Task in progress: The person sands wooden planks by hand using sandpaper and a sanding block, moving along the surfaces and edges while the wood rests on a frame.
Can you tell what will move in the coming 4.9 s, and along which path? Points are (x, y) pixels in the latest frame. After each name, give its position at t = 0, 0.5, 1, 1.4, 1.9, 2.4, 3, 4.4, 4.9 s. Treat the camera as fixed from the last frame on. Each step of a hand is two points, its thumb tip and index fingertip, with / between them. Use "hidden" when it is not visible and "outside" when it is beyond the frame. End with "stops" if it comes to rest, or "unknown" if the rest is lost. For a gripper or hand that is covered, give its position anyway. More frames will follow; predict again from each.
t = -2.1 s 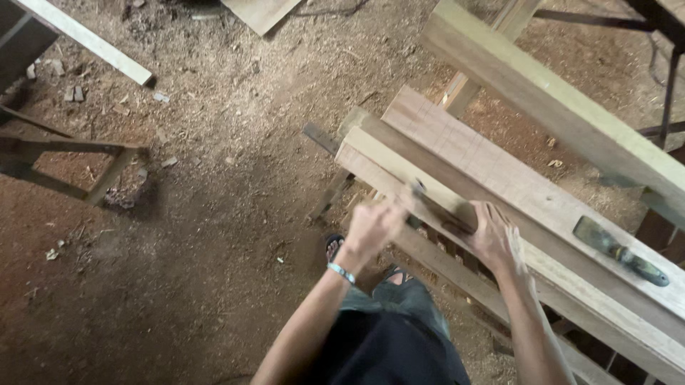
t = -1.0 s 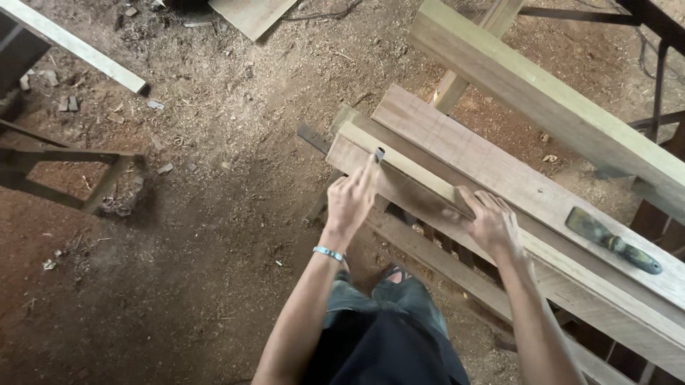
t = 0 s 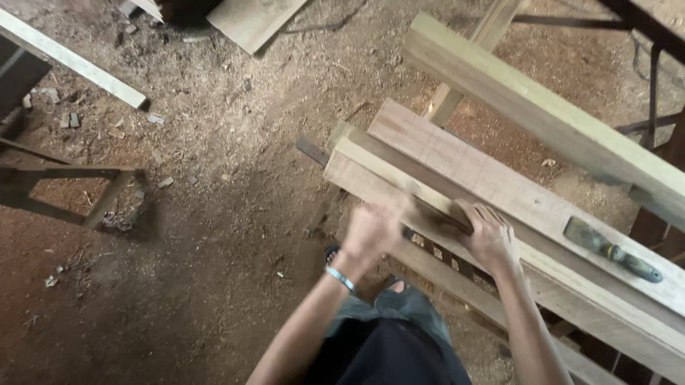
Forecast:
folded dark grey sandpaper: (409, 192) (400, 201) (364, 175) (422, 201) (399, 187) (342, 157) (368, 176) (354, 161) (384, 186)
long pale wooden plank with a narrow yellowish edge: (522, 269) (522, 264) (538, 265) (538, 269) (532, 267) (534, 264) (558, 265) (558, 269) (548, 269)
left hand: (389, 209)/(398, 196) (389, 200)/(388, 177) (371, 189)/(359, 174) (424, 223)/(421, 198) (392, 209)/(402, 182) (351, 181)/(353, 152) (379, 193)/(375, 164) (371, 192)/(373, 166) (372, 196)/(377, 172)
right hand: (446, 234)/(457, 200) (445, 235)/(456, 202) (455, 235)/(458, 206) (452, 255)/(465, 219) (450, 256)/(460, 220) (437, 253)/(461, 223) (444, 252)/(462, 223) (431, 253)/(456, 225) (430, 254)/(456, 224)

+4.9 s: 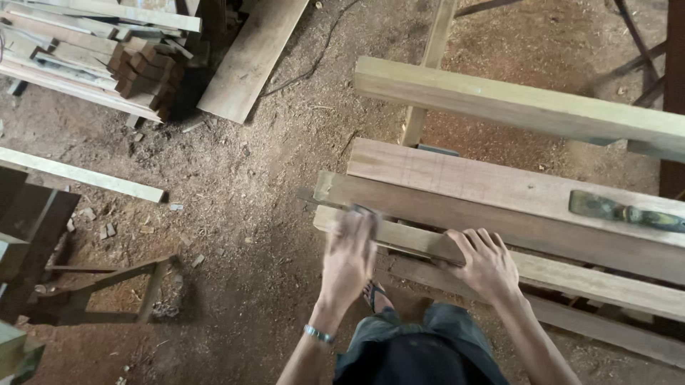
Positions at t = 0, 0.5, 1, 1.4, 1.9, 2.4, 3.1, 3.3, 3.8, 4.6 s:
folded dark grey sandpaper: (364, 220) (382, 228) (359, 219) (371, 230) (368, 234) (368, 241) (341, 218) (360, 226) (386, 234) (410, 232)
long pale wooden plank with a narrow yellowish edge: (526, 269) (533, 263) (541, 268) (543, 266) (543, 267) (539, 267) stops
left hand: (354, 233)/(354, 209) (378, 244)/(374, 216) (378, 242)/(374, 215) (362, 238)/(377, 241) (339, 231)/(364, 223) (336, 235)/(363, 231) (349, 236)/(346, 209) (355, 246)/(369, 218) (355, 232)/(374, 222) (381, 238)/(402, 234)
right hand: (433, 268)/(452, 230) (443, 262)/(450, 229) (439, 268)/(452, 230) (440, 264)/(455, 235) (437, 264)/(451, 230) (435, 264)/(452, 230) (463, 259)/(471, 231) (499, 238)/(503, 224) (495, 239)/(494, 230) (401, 308)/(403, 273)

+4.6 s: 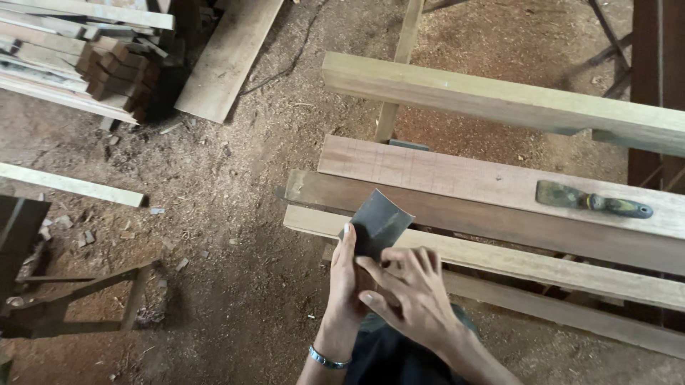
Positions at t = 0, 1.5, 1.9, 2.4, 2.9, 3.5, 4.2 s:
folded dark grey sandpaper: (378, 225) (404, 212) (360, 205) (341, 212) (353, 210) (413, 236) (340, 209)
long pale wooden plank with a narrow yellowish edge: (492, 258) (542, 253) (536, 252) (544, 253) (543, 252) (524, 246) (520, 242)
left hand: (349, 231)/(371, 227) (412, 237)/(399, 208) (379, 225)/(362, 206) (367, 228)/(353, 207) (377, 236)/(371, 210) (400, 255)/(397, 229) (366, 228)/(353, 208)
right hand: (366, 299)/(368, 265) (535, 231)/(532, 227) (531, 230)/(532, 232) (534, 230)/(530, 231) (512, 259)/(511, 223) (509, 250)/(500, 217) (513, 238)/(511, 214)

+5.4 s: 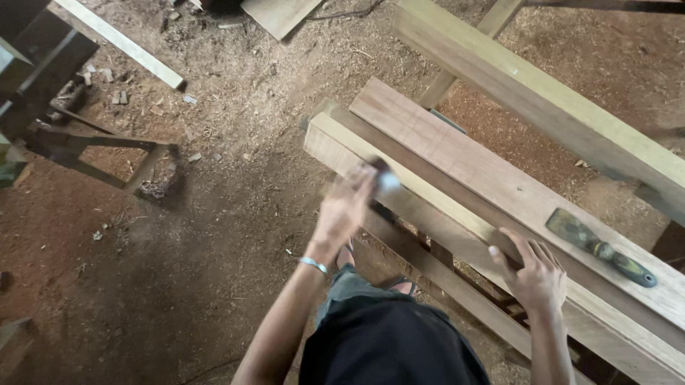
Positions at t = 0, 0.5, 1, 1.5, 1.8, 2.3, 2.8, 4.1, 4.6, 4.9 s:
folded dark grey sandpaper: (381, 176) (352, 146) (342, 131) (356, 144) (383, 179) (380, 182) (357, 159) (378, 177) stops
left hand: (368, 193)/(379, 171) (357, 174)/(360, 154) (354, 174)/(364, 150) (347, 171)/(344, 154) (360, 185)/(372, 181) (350, 179)/(366, 178) (348, 168)/(342, 164) (370, 196)/(383, 178) (371, 200)/(380, 181) (377, 192)/(386, 172)

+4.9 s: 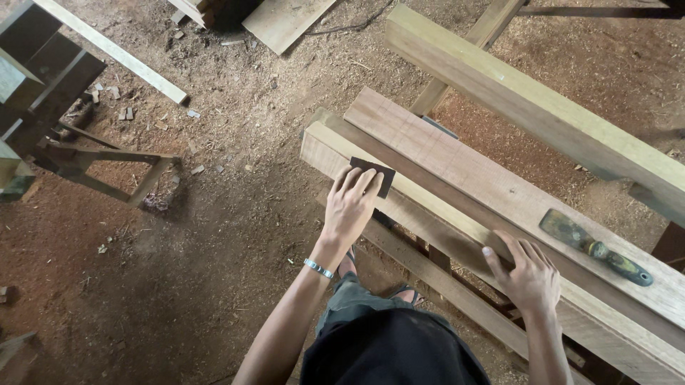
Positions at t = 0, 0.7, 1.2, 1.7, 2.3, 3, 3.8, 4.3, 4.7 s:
folded dark grey sandpaper: (371, 178) (351, 179) (348, 177) (349, 179) (360, 185) (367, 196) (375, 209) (309, 182) (369, 191)
left hand: (370, 195)/(378, 175) (367, 186)/(345, 168) (348, 184)/(343, 174) (354, 177)/(347, 180) (362, 184)/(360, 197) (347, 168)/(345, 165) (373, 208)/(371, 212) (321, 182)/(308, 176) (360, 191)/(358, 182)

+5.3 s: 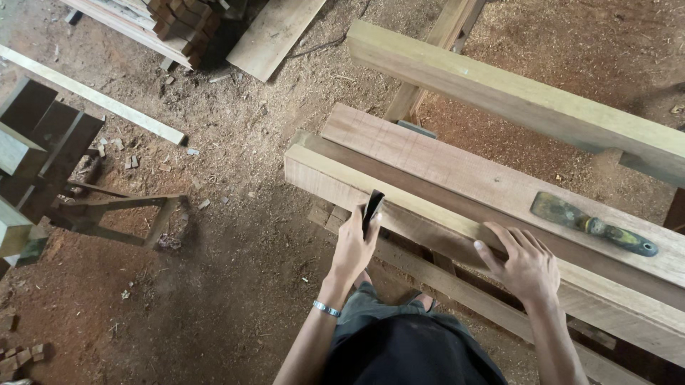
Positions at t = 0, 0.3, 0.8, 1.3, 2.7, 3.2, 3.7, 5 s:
folded dark grey sandpaper: (372, 210) (358, 197) (370, 197) (329, 178) (324, 174) (361, 190) (304, 160) (294, 154)
left hand: (379, 218)/(371, 208) (356, 211)/(358, 197) (345, 202)/(345, 194) (346, 195)/(340, 198) (336, 188)/(337, 198) (341, 192)/(338, 218) (310, 181)/(301, 164) (312, 175)/(309, 175)

